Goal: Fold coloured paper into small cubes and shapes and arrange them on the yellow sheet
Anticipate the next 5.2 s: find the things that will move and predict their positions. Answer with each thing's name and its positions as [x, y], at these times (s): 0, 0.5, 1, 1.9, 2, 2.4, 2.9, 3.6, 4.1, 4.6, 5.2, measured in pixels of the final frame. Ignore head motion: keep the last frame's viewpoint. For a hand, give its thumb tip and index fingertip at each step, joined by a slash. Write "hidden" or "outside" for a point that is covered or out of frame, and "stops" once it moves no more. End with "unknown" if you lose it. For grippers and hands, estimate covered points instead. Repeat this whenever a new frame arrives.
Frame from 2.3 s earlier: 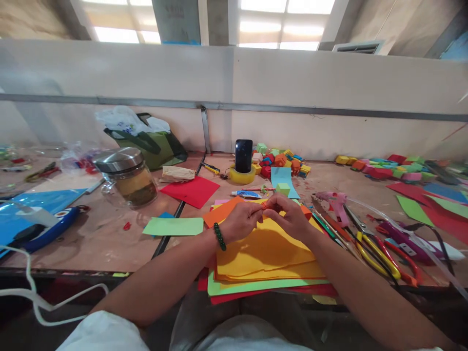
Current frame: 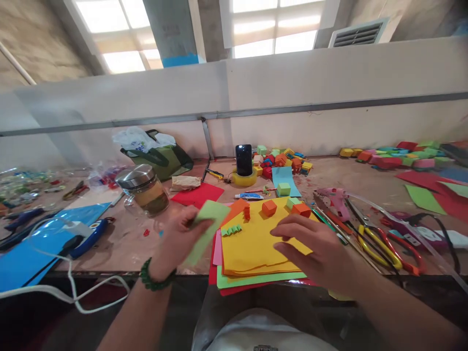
light green paper strip: [205, 228] [256, 246] [260, 242] [261, 261] [262, 261] [282, 257] [273, 240] [271, 239] [270, 241] stops
orange paper strip: [234, 211] [234, 211] [234, 211] [215, 197] [233, 212] [291, 233] [262, 230] [271, 228] [271, 230] hidden hidden
left hand: [214, 225]/[210, 230] [229, 245]/[235, 238] [199, 229]/[201, 225] [214, 209]/[213, 211] [229, 225]/[232, 227] [269, 247]/[273, 264] [255, 234]/[254, 231] [252, 232]/[251, 239] [251, 232]/[248, 242] stops
right hand: [274, 247]/[269, 237] [277, 234]/[274, 228] [278, 228]/[277, 228] [289, 238]/[288, 242] [299, 235]/[300, 240] [309, 227]/[310, 237] [294, 228]/[295, 230] [292, 232]/[291, 230] [291, 234]/[292, 236] [291, 233]/[292, 232] [294, 235]/[294, 228]

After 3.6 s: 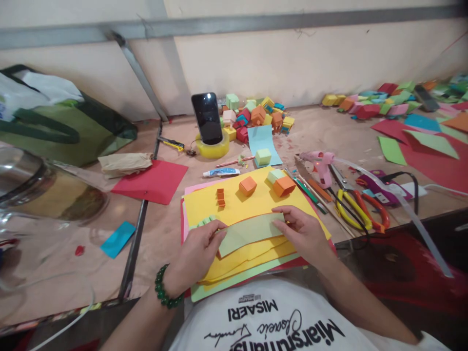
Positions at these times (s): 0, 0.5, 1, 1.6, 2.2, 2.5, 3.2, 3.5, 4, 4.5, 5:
orange paper strip: [250, 217] [249, 218] hidden hidden hidden hidden hidden hidden [247, 239] stops
left hand: [226, 231]/[227, 237] [226, 230]/[223, 240] [224, 231]/[224, 237] [223, 231]/[224, 236] [244, 245]/[239, 243] [243, 245]/[246, 246] [231, 240]/[234, 250] [233, 241]/[234, 250] [228, 240]/[231, 247] [228, 238]/[229, 245] [227, 239]/[228, 244]
right hand: [274, 220]/[272, 214] [272, 220]/[273, 220] [273, 220]/[273, 216] [275, 220]/[275, 211] [274, 219]/[275, 208] [276, 217]/[279, 206] [261, 239]/[252, 242] [265, 235]/[258, 239] [268, 230]/[266, 233] [274, 227]/[267, 221] [276, 228]/[267, 222]

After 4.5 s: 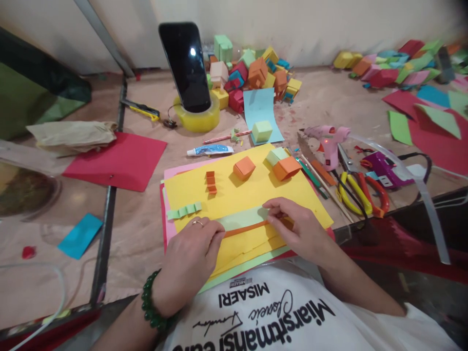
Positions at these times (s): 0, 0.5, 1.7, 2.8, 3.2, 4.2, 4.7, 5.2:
light green paper strip: [241, 219] [241, 219] [242, 219] [240, 221] [247, 227] [254, 270] [258, 299] [249, 226]
orange paper strip: [242, 230] [243, 229] [243, 231] [240, 231] [250, 221] [284, 187] [245, 298] [247, 214]
left hand: [219, 231]/[221, 239] [218, 232]/[219, 237] [200, 251]/[217, 239] [227, 232]/[224, 244] [235, 243]/[231, 244] unknown
right hand: [272, 217]/[264, 211] [274, 217]/[264, 212] [286, 232]/[271, 230] [255, 230]/[257, 236] [258, 242]/[255, 243] [304, 224]/[299, 238] [271, 278]/[256, 222] [273, 204]/[267, 191]

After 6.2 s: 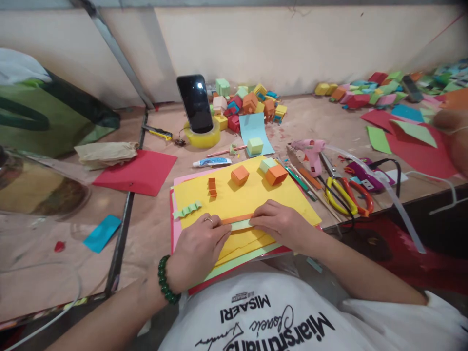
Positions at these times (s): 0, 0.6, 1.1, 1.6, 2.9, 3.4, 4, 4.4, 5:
orange paper strip: [238, 219] [237, 222] [236, 221] [238, 221] [241, 222] [238, 222] [237, 221] [238, 221] [249, 227]
left hand: [226, 230]/[229, 235] [219, 226]/[219, 232] [219, 225]/[218, 232] [214, 229]/[233, 227] [207, 243]/[220, 240] [218, 232]/[221, 236] [219, 221]/[219, 228] [218, 220]/[216, 226] [249, 232]/[243, 241]
right hand: [256, 223]/[250, 225] [257, 215]/[259, 222] [257, 214]/[258, 223] [258, 215]/[257, 216] [278, 227]/[266, 230] [258, 222]/[250, 223] [257, 214]/[254, 219] [260, 215]/[259, 214] [255, 221]/[258, 226]

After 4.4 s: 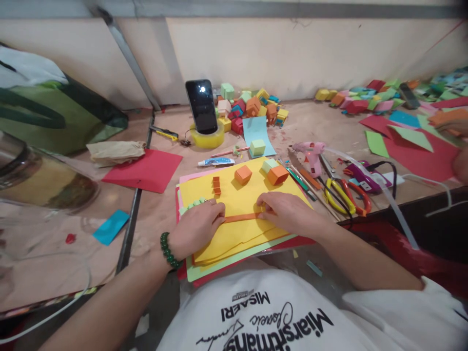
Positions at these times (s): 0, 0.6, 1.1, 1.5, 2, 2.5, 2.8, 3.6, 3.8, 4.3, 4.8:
orange paper strip: [241, 217] [252, 222] [250, 192] [246, 202] [257, 197] [242, 215] [241, 214] [239, 229] [243, 212] [232, 193] [241, 195]
left hand: [222, 216]/[220, 222] [252, 226]/[246, 236] [255, 202]/[251, 206] [253, 214]/[248, 217] [248, 221]/[246, 220] [249, 215]/[248, 214] [251, 215]/[249, 214] [257, 225]/[251, 225] [248, 205]/[247, 207] [241, 200]/[238, 197] [243, 206]/[245, 204]
right hand: [262, 213]/[261, 212] [258, 216]/[261, 221] [256, 184]/[262, 169] [254, 186]/[263, 173] [270, 180]/[282, 167] [248, 193]/[256, 172] [245, 198]/[252, 176] [254, 190]/[259, 171] [269, 181]/[271, 173] [233, 216]/[230, 215] [241, 203]/[244, 202]

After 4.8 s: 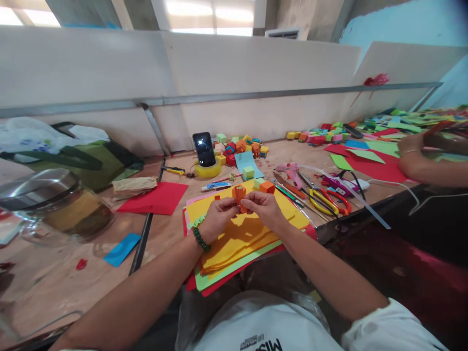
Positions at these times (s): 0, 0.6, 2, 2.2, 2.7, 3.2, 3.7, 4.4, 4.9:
orange paper strip: [240, 200] [242, 205] [237, 201] [237, 202] [237, 205] [236, 205] [241, 198] [242, 203] [241, 216]
left hand: [243, 210]/[244, 210] [244, 207]/[245, 214] [236, 199]/[236, 213] [237, 199]/[236, 214] [237, 199]/[232, 206] [234, 193]/[231, 202] [239, 200]/[232, 202] [244, 208]/[242, 212] [247, 213]/[247, 219]
right hand: [240, 202]/[243, 206] [241, 203]/[244, 208] [237, 210]/[239, 208] [238, 210]/[242, 210] [235, 210]/[240, 212] [236, 207]/[239, 209] [245, 198]/[246, 194] [242, 200]/[243, 196] [239, 204]/[243, 199]

